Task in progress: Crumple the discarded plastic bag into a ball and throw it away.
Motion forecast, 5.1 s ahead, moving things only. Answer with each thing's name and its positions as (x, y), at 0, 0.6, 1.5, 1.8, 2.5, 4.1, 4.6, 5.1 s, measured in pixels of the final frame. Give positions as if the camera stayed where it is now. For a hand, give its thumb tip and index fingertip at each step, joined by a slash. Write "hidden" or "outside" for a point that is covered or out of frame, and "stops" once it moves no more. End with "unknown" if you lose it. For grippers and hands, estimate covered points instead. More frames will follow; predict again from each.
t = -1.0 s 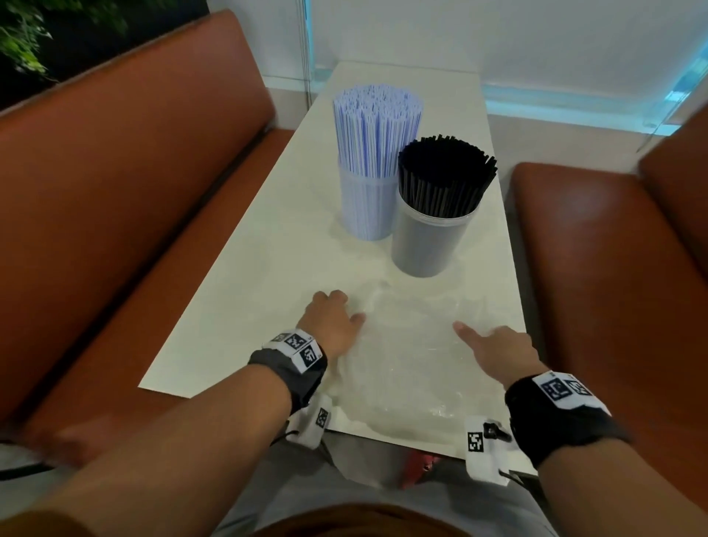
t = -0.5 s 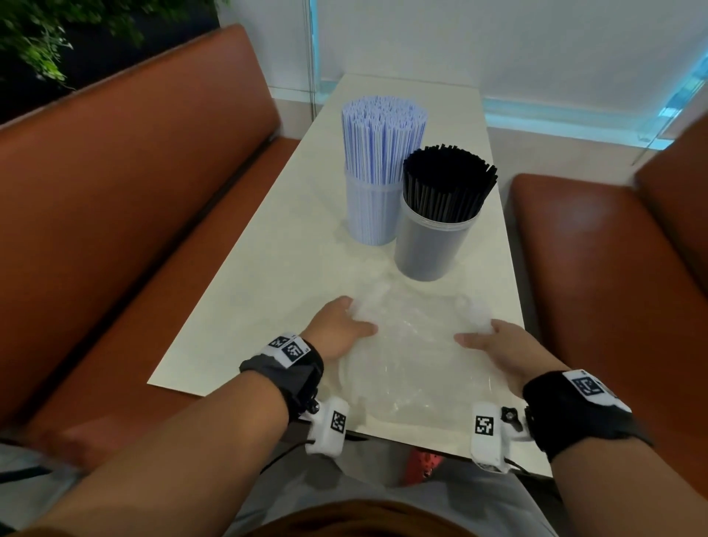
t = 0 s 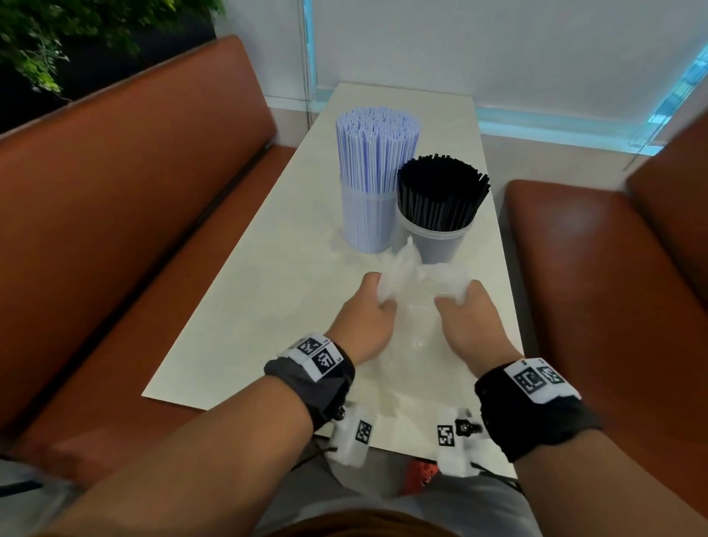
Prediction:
clear plastic bag: (418, 316) (413, 305) (405, 319) (415, 278) (395, 301) (607, 394) (564, 437) (537, 441)
left hand: (393, 294)/(390, 282) (392, 291)/(396, 274) (394, 306)/(387, 278) (392, 268)/(398, 279) (381, 298)/(392, 280) (610, 380)/(601, 369) (571, 415)/(556, 417) (525, 426)/(515, 426)
right hand: (439, 295)/(449, 295) (416, 307)/(418, 289) (413, 300)/(398, 298) (419, 286)/(424, 273) (404, 299)/(394, 285) (624, 399)/(598, 392) (582, 444)/(571, 437) (571, 454)/(558, 469)

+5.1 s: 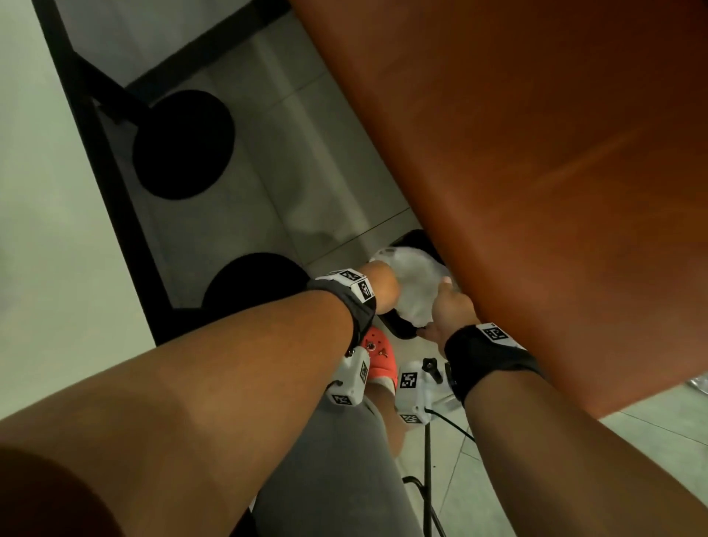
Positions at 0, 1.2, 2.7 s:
left hand: (383, 289)/(379, 289) outside outside
right hand: (447, 281)/(447, 298) outside outside

